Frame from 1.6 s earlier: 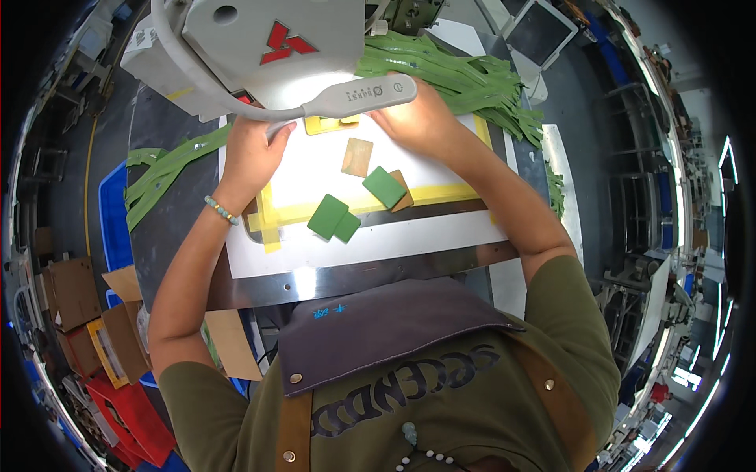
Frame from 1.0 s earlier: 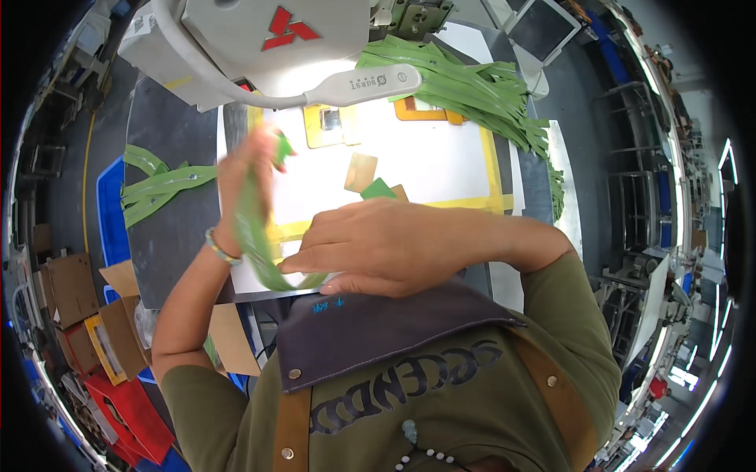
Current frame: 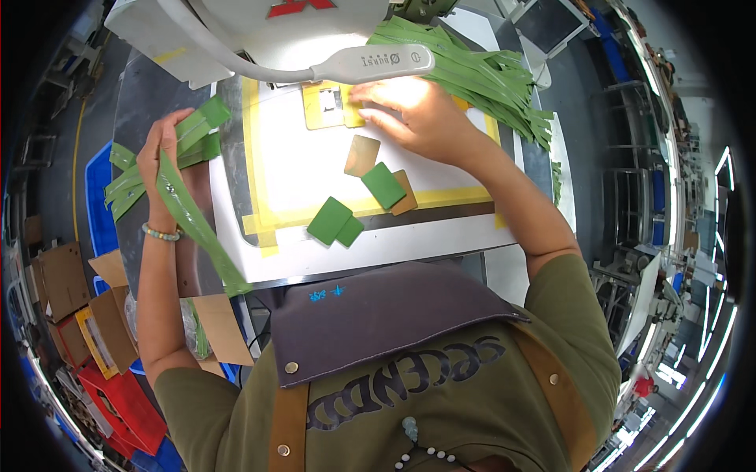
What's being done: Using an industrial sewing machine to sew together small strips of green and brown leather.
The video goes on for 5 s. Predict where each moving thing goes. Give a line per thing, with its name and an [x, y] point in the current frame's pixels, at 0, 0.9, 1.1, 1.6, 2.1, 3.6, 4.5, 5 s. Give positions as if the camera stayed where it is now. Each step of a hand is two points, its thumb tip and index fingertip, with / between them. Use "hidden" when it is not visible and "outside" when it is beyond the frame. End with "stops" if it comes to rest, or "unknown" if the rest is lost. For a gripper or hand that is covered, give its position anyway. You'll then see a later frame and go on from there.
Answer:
green zipper strip: [177, 198] [169, 138] stops
green leather piece with tan back: [383, 185] [386, 185] [381, 178] [289, 139] [298, 128] [336, 98] [340, 97] [333, 104]
green leather piece with tan back: [330, 221] [330, 221] [330, 221] [334, 214] [373, 189] [390, 186] stops
green leather piece: [348, 231] [348, 231] [348, 231] [365, 213] [376, 201] [378, 207] stops
tan leather piece: [361, 156] [361, 156] [361, 156] [361, 156] [372, 163] [370, 172] stops
left hand: [171, 121]/[188, 114] [158, 139]/[156, 123] [308, 180]/[309, 152] [269, 156]/[270, 135] [275, 142]/[280, 131] [305, 118]/[315, 108] stops
right hand: [368, 113]/[360, 102] [391, 189]/[394, 171] [380, 176]/[383, 165] [352, 235]/[327, 228] [387, 220]/[363, 191] [369, 112]/[362, 105] [347, 128]/[342, 101] [343, 128]/[333, 107]

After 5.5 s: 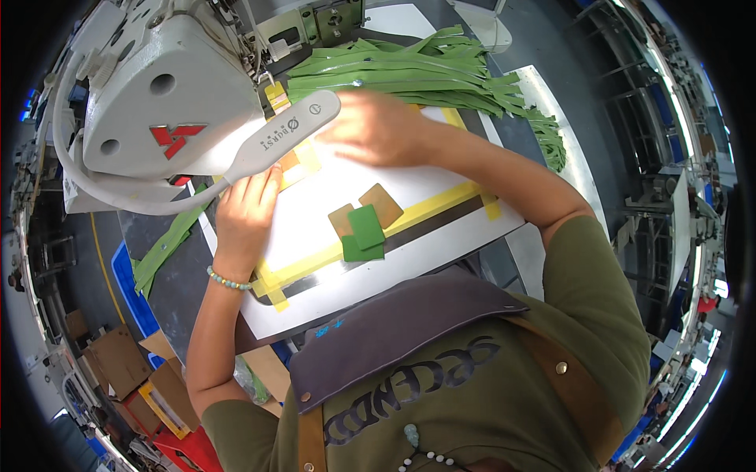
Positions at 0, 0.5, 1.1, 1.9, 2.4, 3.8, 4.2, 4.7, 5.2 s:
green zipper strip: hidden [376, 67] [347, 124] [352, 125] [348, 126] [344, 131] stops
left hand: [265, 189]/[276, 167] [263, 188]/[273, 165] [287, 188]/[287, 163] [291, 192]/[286, 165] [295, 192]/[289, 165] [294, 189]/[287, 163] [286, 195]/[280, 170] [285, 201]/[276, 170] [290, 205]/[275, 172]
right hand: [333, 153]/[320, 136] [354, 77]/[358, 69] [311, 124]/[306, 115] [365, 113]/[348, 106] [339, 149]/[308, 151] [353, 140]/[334, 139] [329, 178]/[301, 162] stops

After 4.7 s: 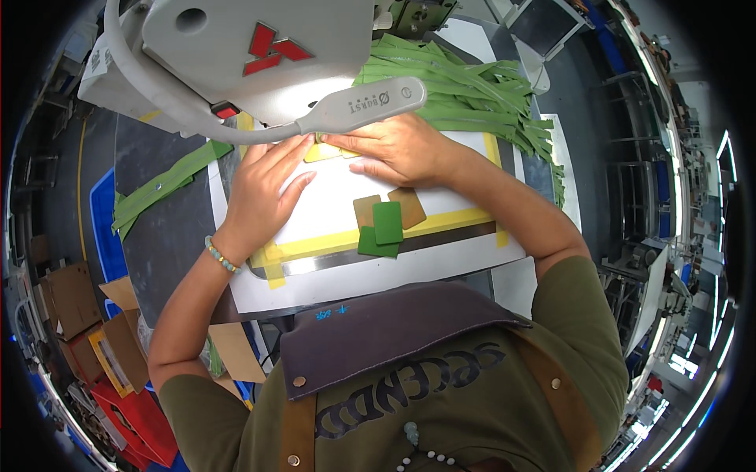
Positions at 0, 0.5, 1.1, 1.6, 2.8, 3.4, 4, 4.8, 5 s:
green leather piece with tan back: [317, 138] [318, 140] [333, 139] hidden hidden [333, 130] hidden hidden hidden
left hand: [307, 175]/[309, 140] [311, 180]/[306, 142] [324, 173]/[321, 142] [327, 165]/[325, 141] [304, 163]/[325, 140] [306, 165]/[321, 143] [302, 163]/[316, 140] [277, 141]/[274, 125] [283, 140]/[275, 120]
right hand: [353, 171]/[330, 141] [354, 166]/[333, 136] [363, 156]/[346, 137] [349, 168]/[338, 143] [368, 151]/[355, 136] [372, 154]/[358, 138] [365, 150]/[350, 131] [369, 118]/[369, 109] [372, 107]/[374, 100]

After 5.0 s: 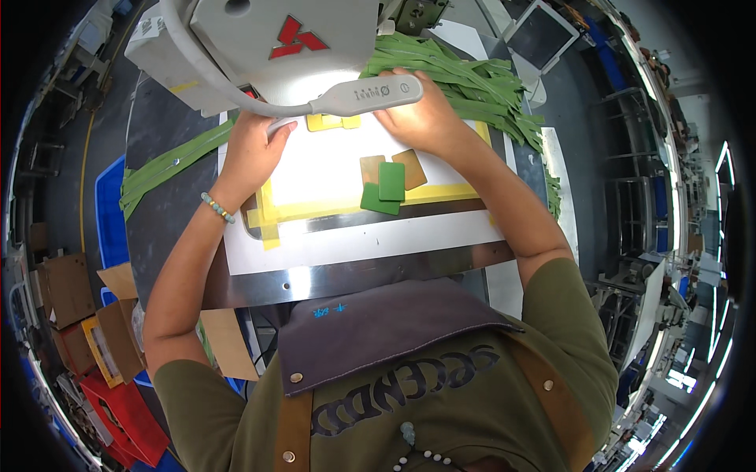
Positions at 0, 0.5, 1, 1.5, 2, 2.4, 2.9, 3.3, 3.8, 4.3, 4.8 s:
green zipper strip: hidden [333, 194] [267, 224] [286, 222] [170, 146] stops
green leather piece with tan back: hidden hidden [299, 149] [314, 138] [231, 120] [233, 125] [233, 125] [233, 125] [233, 125] [233, 125] hidden
green leather piece with tan back: [391, 182] [391, 182] [391, 182] [391, 182] [391, 182] [394, 193] [347, 165] [271, 150] [301, 131] [329, 119] [335, 119]
left hand: [293, 124]/[286, 107] [335, 179]/[335, 139] [289, 151]/[305, 140] [301, 156]/[310, 139] [140, 141]/[138, 133] [106, 155]/[91, 153] [330, 184]/[328, 178] [258, 165]/[257, 157] [283, 162]/[299, 144] [305, 146]/[318, 131] [310, 140]/[317, 132]
right hand: [374, 99]/[377, 93] [353, 230]/[358, 210] [350, 160]/[339, 144] [346, 103]/[342, 95] [410, 129]/[404, 123] [395, 204]/[405, 183] [364, 169]/[365, 174] [372, 158]/[360, 145] [351, 150]/[339, 126] [364, 133]/[356, 121] [354, 146]/[346, 126]

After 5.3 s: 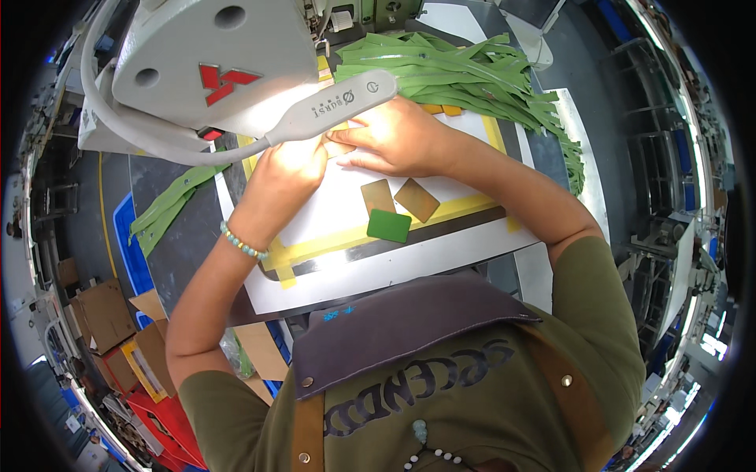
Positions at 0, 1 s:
left hand: [308, 160]/[314, 147] [289, 160]/[304, 140]
right hand: [344, 163]/[338, 137] [366, 126]/[355, 112]

